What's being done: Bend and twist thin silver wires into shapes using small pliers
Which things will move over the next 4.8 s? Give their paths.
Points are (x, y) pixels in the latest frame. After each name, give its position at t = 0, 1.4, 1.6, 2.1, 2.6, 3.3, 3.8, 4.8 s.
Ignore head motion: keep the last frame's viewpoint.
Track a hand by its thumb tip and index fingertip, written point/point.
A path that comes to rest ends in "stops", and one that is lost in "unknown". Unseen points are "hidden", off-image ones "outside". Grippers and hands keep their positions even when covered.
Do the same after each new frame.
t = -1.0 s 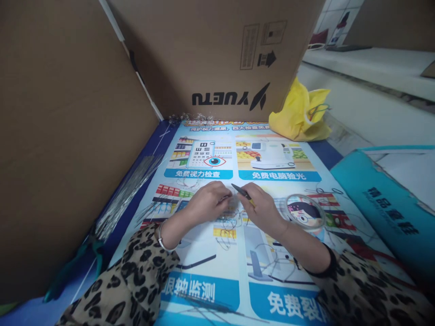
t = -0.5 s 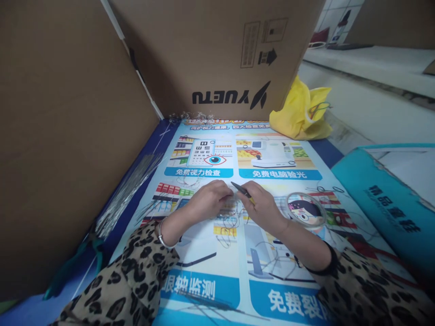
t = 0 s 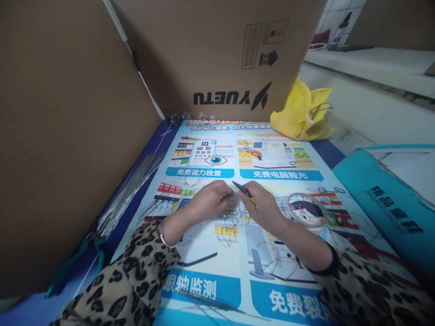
small pliers with yellow handles: (245, 192) (250, 189) (250, 188) (252, 186) (249, 188) (242, 187) stops
looped thin silver wire: (231, 206) (233, 206) (234, 206) (235, 205) (233, 205) (221, 191) (223, 194) (225, 196)
left hand: (227, 197)/(235, 198) (228, 197)/(235, 200) (230, 197)/(236, 200) (231, 196)/(236, 200) (230, 196)/(231, 201) (218, 182)/(222, 188) (219, 184)/(224, 188) (221, 186)/(226, 190)
right hand: (241, 194)/(241, 193) (243, 191)/(244, 194) (244, 191)/(244, 194) (245, 190)/(245, 192) (243, 191)/(244, 193) (247, 189)/(245, 184) (252, 186)/(247, 181) (254, 187)/(248, 184)

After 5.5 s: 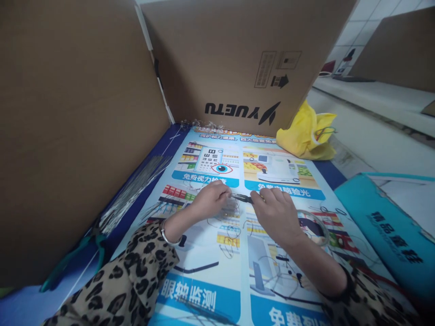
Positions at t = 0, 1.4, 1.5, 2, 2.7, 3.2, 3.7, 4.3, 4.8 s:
right hand: (258, 200)/(255, 197) (256, 202)/(259, 206) (256, 202)/(259, 207) (250, 206)/(254, 207) (252, 205)/(255, 207) (254, 204)/(256, 206) (255, 201)/(257, 201) stops

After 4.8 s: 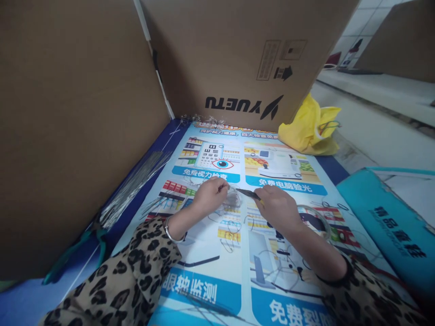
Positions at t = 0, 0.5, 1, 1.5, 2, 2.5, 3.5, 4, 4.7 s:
left hand: (223, 189)/(227, 193) (224, 188)/(228, 191) (225, 189)/(228, 193) (227, 191)/(230, 179) (230, 193)/(237, 178) (229, 194)/(236, 190) (227, 195)/(233, 198) (228, 195)/(232, 200) (228, 195)/(230, 200)

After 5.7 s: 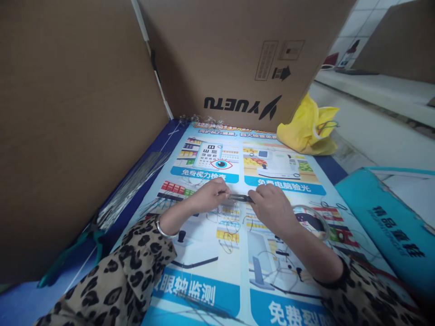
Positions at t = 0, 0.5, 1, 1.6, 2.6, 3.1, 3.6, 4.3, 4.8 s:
small pliers with yellow handles: (245, 198) (246, 199) (246, 200) (247, 199) (245, 199) (245, 199) (246, 198) (252, 194) (266, 214)
right hand: (254, 199)/(252, 198) (252, 200)/(255, 201) (251, 201)/(254, 202) (248, 202)/(253, 202) (251, 200)/(255, 202) (250, 200)/(255, 202) (251, 201)/(254, 202) (252, 197)/(256, 198) (269, 217)/(272, 214)

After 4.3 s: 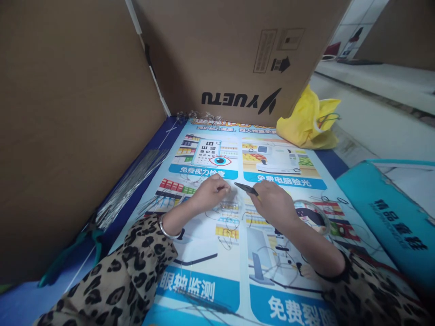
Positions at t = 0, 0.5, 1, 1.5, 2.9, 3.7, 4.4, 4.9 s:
small pliers with yellow handles: (251, 190) (265, 209) (251, 216) (249, 216) (267, 216) (247, 218) (229, 221) (229, 223)
left hand: (226, 189)/(229, 195) (224, 188)/(229, 193) (224, 188)/(230, 190) (227, 188)/(230, 190) (228, 184)/(231, 186) (229, 182)/(231, 182) (225, 179)/(231, 180) (223, 177)/(229, 179)
right hand: (251, 193)/(255, 194) (269, 213)/(272, 210) (255, 219)/(260, 215) (253, 219)/(258, 215) (274, 217)/(278, 216) (257, 216)/(260, 219) (243, 220)/(242, 224) (246, 224)/(242, 226)

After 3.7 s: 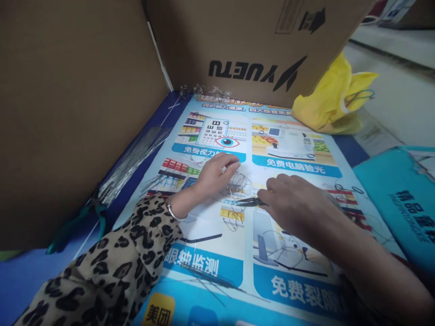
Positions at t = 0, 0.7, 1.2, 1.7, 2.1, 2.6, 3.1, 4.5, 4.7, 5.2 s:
small pliers with yellow handles: (254, 202) (235, 204) (235, 205) (257, 178) (259, 175) (263, 176) (257, 179) stops
left hand: (238, 164)/(240, 164) (235, 159)/(240, 162) (233, 157)/(239, 160) (226, 145)/(230, 145) (242, 154)/(243, 161) (239, 153)/(239, 158) (238, 155)/(241, 159) stops
right hand: (266, 200)/(268, 203) (251, 203)/(249, 207) (253, 207)/(248, 209) (267, 181)/(264, 180) (276, 175)/(271, 176) (259, 179)/(257, 181) (250, 184)/(254, 194) (248, 183)/(247, 194) (246, 184)/(248, 196) (246, 184)/(255, 200)

